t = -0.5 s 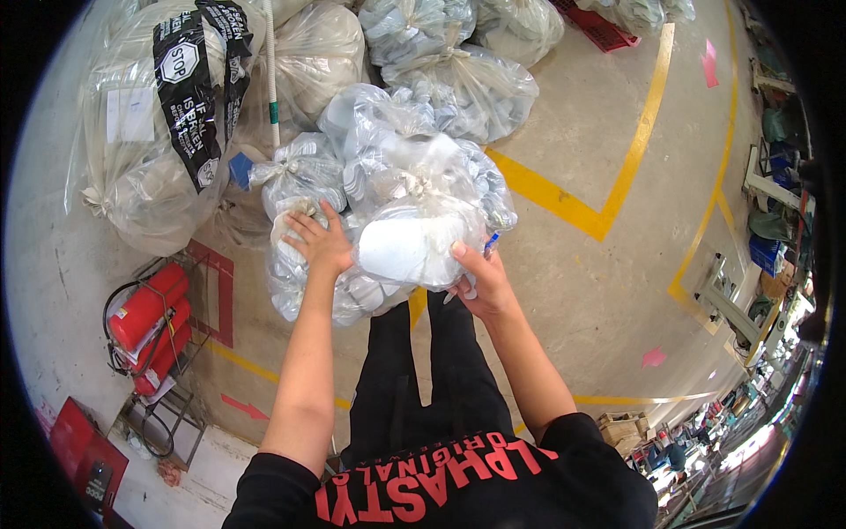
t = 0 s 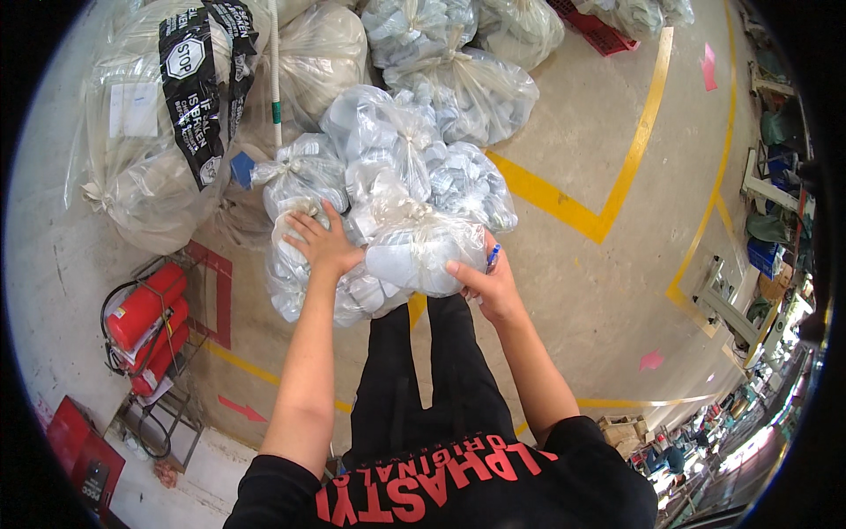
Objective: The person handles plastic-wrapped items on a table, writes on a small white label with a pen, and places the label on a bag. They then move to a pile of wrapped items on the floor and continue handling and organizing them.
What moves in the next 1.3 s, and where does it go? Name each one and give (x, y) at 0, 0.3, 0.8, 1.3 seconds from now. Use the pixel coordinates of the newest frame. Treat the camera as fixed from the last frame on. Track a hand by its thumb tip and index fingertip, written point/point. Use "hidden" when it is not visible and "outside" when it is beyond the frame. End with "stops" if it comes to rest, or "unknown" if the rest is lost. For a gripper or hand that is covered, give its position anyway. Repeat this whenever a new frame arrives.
small knotted clear bag of white pieces: (423, 247) (444, 198) (384, 76) (393, 52)
blue pen: (493, 255) (505, 219) (419, 180) (446, 331)
right hand: (449, 264)/(451, 231) (461, 212)/(471, 190) (392, 179)/(396, 156) (447, 334)/(457, 333)

